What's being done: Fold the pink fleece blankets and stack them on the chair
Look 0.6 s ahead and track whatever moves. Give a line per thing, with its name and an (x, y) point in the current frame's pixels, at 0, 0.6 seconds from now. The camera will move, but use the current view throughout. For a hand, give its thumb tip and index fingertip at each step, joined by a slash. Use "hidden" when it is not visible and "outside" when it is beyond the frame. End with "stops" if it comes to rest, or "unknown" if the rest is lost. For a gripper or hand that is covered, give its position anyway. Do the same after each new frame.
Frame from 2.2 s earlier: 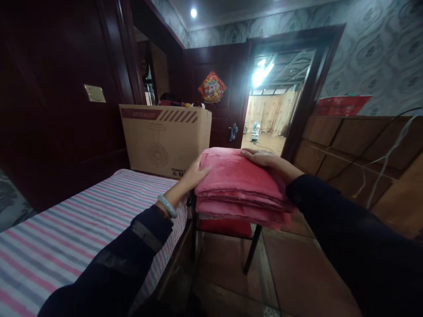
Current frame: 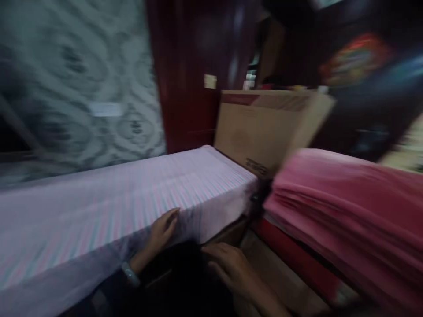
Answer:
left hand: (175, 218)/(180, 210) (17, 294)/(28, 277)
right hand: (206, 266)/(196, 254) (139, 249)/(138, 243)

